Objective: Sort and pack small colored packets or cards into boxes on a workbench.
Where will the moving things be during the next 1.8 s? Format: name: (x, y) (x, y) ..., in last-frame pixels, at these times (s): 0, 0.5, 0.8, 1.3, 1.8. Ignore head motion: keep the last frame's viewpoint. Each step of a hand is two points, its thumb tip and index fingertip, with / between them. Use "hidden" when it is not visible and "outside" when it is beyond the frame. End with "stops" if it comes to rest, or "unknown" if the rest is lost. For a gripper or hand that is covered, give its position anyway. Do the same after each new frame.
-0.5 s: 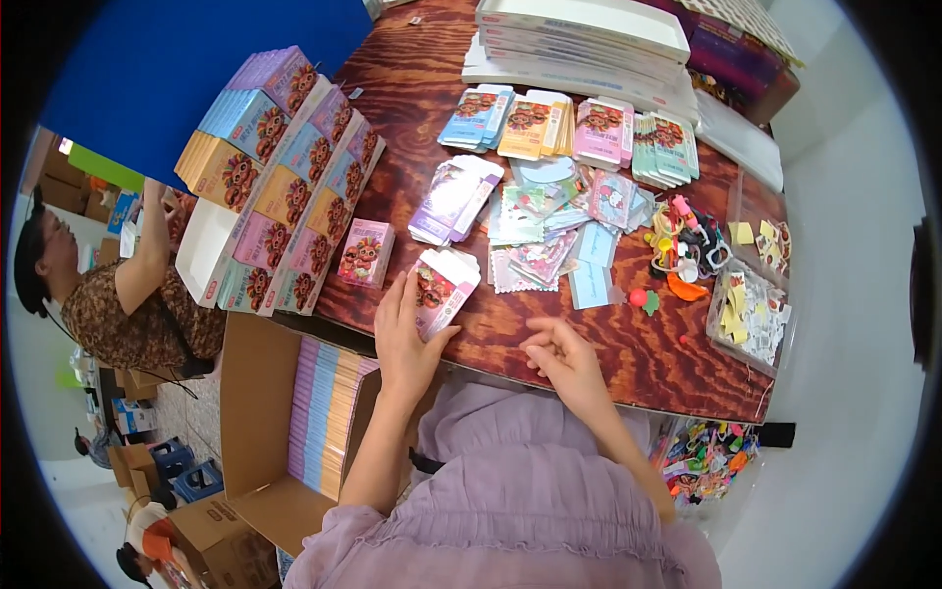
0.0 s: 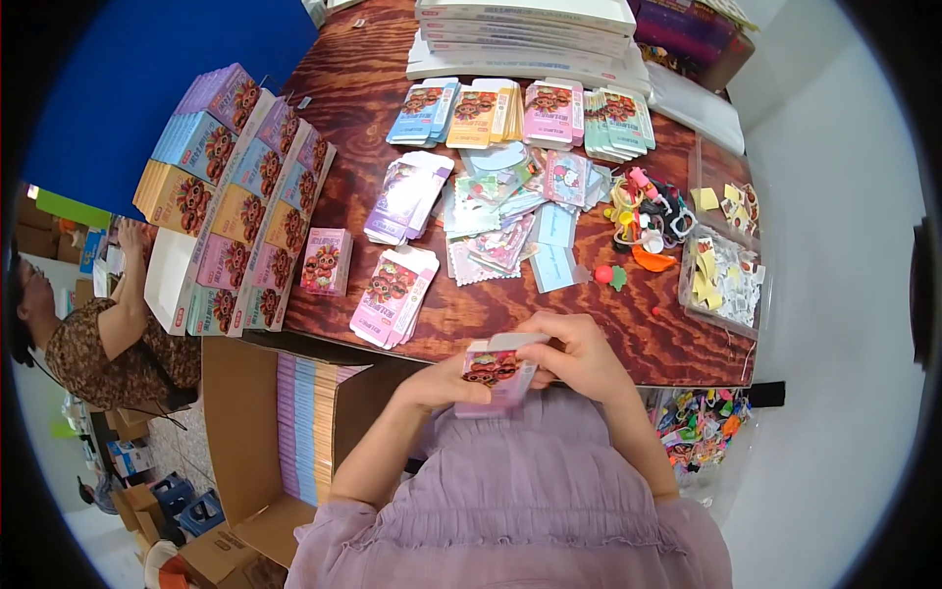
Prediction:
small pink printed carton: (497, 375) (519, 348) (517, 357) (545, 342) (547, 352)
left hand: (493, 393)/(523, 350) (531, 384)/(538, 339) (520, 356)/(532, 332) (517, 356)/(522, 298) (523, 364)/(522, 306)
right hand: (525, 348)/(517, 330) (536, 344)/(530, 330) (539, 344)/(530, 327) (567, 326)/(575, 310) (570, 331)/(567, 320)

